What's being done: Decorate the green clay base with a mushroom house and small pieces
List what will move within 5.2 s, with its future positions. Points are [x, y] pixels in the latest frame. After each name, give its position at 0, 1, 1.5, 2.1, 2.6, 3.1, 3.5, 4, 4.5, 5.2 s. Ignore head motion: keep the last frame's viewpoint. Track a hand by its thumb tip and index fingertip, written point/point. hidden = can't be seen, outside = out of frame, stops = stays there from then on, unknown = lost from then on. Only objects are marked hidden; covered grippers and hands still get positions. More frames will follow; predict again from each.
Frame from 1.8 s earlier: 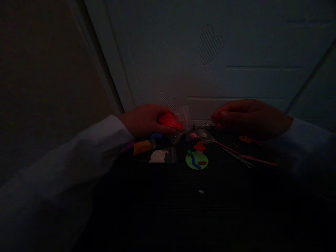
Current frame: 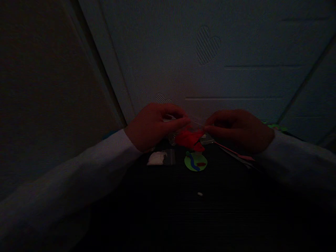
clear bag of red clay: [188, 137] [193, 143] [183, 138] [140, 139] stops
left hand: [189, 121]/[187, 123] [196, 131]/[195, 131] [185, 121]/[176, 123] [154, 132]/[154, 127] [186, 166]/[187, 164] [197, 194]/[200, 190] [197, 191]/[199, 192] [190, 185]/[193, 184] [177, 160]/[180, 160] [176, 149]/[177, 151]
right hand: [204, 130]/[206, 134] [204, 134]/[202, 131] [203, 127]/[208, 131] [204, 137]/[206, 141] [217, 176]/[209, 171] [213, 188]/[204, 185] [214, 182]/[203, 181] [215, 180]/[210, 179] [216, 183]/[214, 182] [185, 181]/[182, 181]

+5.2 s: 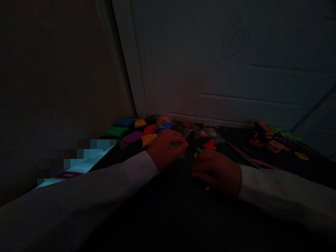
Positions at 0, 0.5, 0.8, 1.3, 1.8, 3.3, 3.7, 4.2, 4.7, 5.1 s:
tiny white clay piece: [207, 188] [207, 188] [211, 188] [217, 188] [217, 188] [218, 185] [215, 185] stops
left hand: [188, 144]/[188, 146] [189, 174]/[191, 172] [191, 174]/[191, 173] stops
right hand: [194, 176]/[190, 176] [209, 179]/[202, 179] [210, 191]/[200, 191] [221, 190]/[217, 189] [222, 189]/[218, 189] [222, 188]/[220, 187] [220, 191]/[217, 185] [222, 186]/[217, 183] [217, 185]/[216, 183] [217, 184]/[216, 182]

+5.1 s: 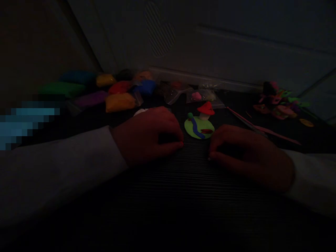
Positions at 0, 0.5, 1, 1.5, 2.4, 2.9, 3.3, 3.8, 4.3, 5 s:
tiny red clay piece: [182, 143] [182, 143] [183, 142] [184, 145] [204, 114] [209, 122] [204, 126] [200, 103] [186, 97] [195, 109]
left hand: [180, 145]/[181, 143] [181, 146]/[182, 144] [178, 145]/[182, 142] [186, 148]/[185, 146] [214, 103]/[207, 119] [212, 122]/[211, 114] [208, 120]/[204, 126] [201, 98]/[199, 95] [194, 87]/[184, 97] [199, 105]/[194, 103]
right hand: [213, 157]/[211, 155] [217, 162]/[210, 155] [222, 159]/[214, 156] [222, 151]/[214, 150] [235, 130]/[226, 120] [235, 136]/[225, 122] [255, 109]/[247, 99] [255, 113]/[254, 112] [253, 114]/[252, 111] [253, 118]/[253, 117]

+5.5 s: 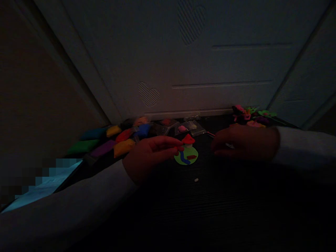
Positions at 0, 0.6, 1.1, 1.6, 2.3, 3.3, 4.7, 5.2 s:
tiny red clay piece: [181, 148] [177, 161] stops
left hand: [181, 152]/[183, 146] [179, 166]/[180, 161] [178, 166]/[180, 163] [176, 162]/[176, 164] [178, 164]/[176, 165] [179, 163]/[178, 162] stops
right hand: [217, 154]/[215, 155] [203, 183]/[197, 184] [205, 186]/[195, 181] [207, 185]/[191, 180] [208, 187]/[192, 182] [207, 176]/[201, 178] [202, 182]/[196, 183] [203, 183]/[197, 182]

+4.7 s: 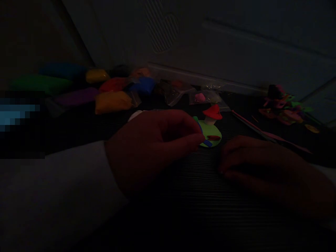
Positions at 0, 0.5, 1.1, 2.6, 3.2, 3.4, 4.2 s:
tiny white clay piece: [221, 173] hidden hidden hidden [219, 165] stops
tiny red clay piece: [203, 137] [203, 138] [202, 137] [203, 140] [196, 144] [195, 147] [197, 136]
left hand: [206, 138]/[203, 141] [205, 138]/[203, 141] [206, 140]/[203, 141] [204, 142]/[202, 143] [200, 151]/[204, 140] [201, 153]/[195, 149] [196, 143]/[202, 140]
right hand: [229, 175]/[221, 174] [230, 175]/[222, 173] [231, 172]/[222, 172] [229, 173]/[218, 169] [231, 161]/[220, 154] [234, 155]/[223, 150] [290, 92]/[267, 91]

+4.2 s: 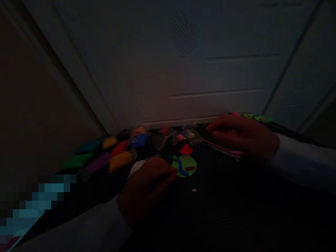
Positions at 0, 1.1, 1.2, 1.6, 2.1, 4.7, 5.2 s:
tiny red clay piece: [174, 172] [171, 171] [171, 172] [172, 175] [173, 170] [186, 95] [184, 99]
thin pink sculpting tool: [219, 147] [219, 147] [220, 146] [220, 136] [221, 134] hidden hidden
left hand: [174, 177]/[178, 174] [172, 178]/[172, 169] [172, 179]/[173, 171] [172, 179]/[172, 175] [174, 174]/[176, 162] [186, 102]/[192, 91] [183, 104]/[188, 94]
right hand: [214, 134]/[207, 132] [223, 144]/[222, 141] [219, 148]/[217, 143] [216, 139]/[217, 138] [212, 129]/[210, 134] unknown

